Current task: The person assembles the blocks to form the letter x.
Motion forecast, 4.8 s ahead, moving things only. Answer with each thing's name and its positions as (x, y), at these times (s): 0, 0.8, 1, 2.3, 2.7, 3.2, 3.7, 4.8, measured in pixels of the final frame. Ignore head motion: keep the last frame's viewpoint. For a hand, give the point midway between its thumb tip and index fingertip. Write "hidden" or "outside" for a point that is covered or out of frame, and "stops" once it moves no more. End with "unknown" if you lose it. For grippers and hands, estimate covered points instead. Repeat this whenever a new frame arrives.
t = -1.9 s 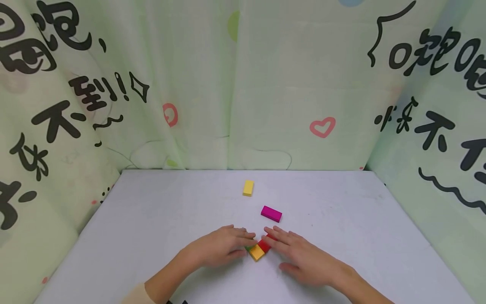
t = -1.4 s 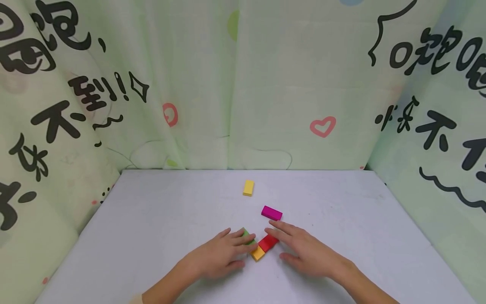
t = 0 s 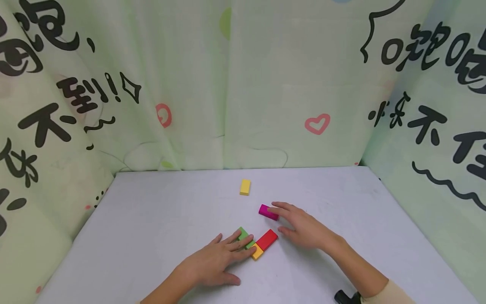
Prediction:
right hand: (279, 219) (278, 213) (277, 212) (272, 211) (272, 211) (271, 211) (271, 211) (275, 215)

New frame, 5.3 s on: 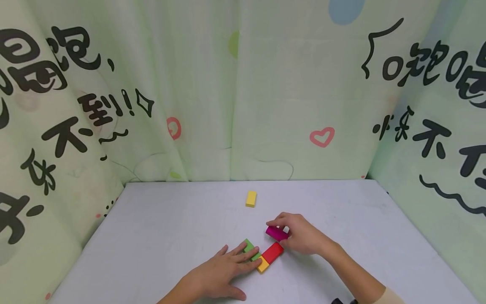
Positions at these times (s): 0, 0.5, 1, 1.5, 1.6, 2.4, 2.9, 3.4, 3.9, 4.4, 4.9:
magenta rectangular block: (277, 233) (277, 239) (277, 246) (277, 254) (278, 256) (278, 269) (277, 275) (277, 278) (276, 280) stops
right hand: (279, 231) (279, 236) (279, 243) (280, 250) (280, 253) (280, 264) (276, 272) (277, 276) (277, 281) stops

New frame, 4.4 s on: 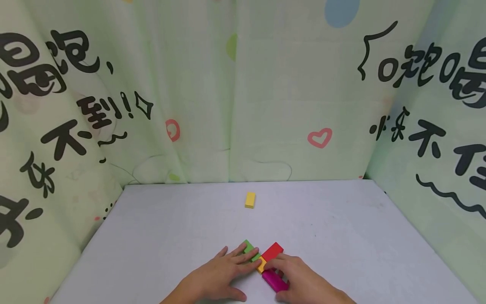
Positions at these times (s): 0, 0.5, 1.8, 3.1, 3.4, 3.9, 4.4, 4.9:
right hand: (275, 283) (278, 282) (277, 280) (277, 270) (276, 270) stops

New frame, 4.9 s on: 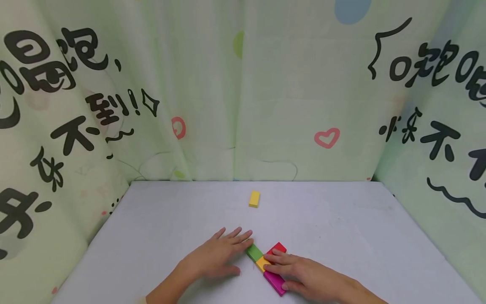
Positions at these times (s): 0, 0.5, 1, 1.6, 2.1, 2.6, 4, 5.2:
left hand: (253, 253) (252, 237) (256, 221) (258, 207) (260, 202) (264, 201) (265, 198) (261, 202)

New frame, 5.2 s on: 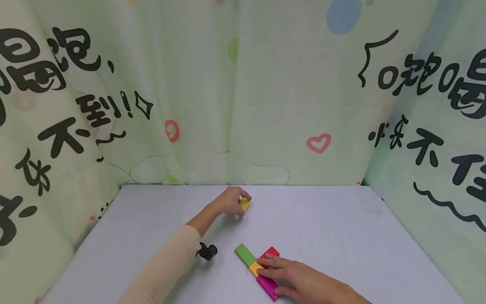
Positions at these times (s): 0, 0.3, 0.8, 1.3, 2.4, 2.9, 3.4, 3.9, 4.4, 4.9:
light yellow rectangular block: (245, 204) (242, 207) (239, 211) (235, 218) (231, 240) (232, 254) (234, 267) (236, 275) (239, 281) (241, 282)
left hand: (254, 206) (252, 208) (248, 212) (245, 218) (242, 240) (244, 256) (247, 269) (248, 277) (251, 282) (252, 284)

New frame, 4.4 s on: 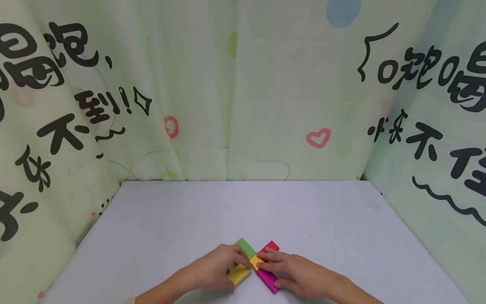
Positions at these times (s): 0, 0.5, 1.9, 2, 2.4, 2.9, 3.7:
left hand: (251, 276) (252, 278) (250, 268) (250, 265) stops

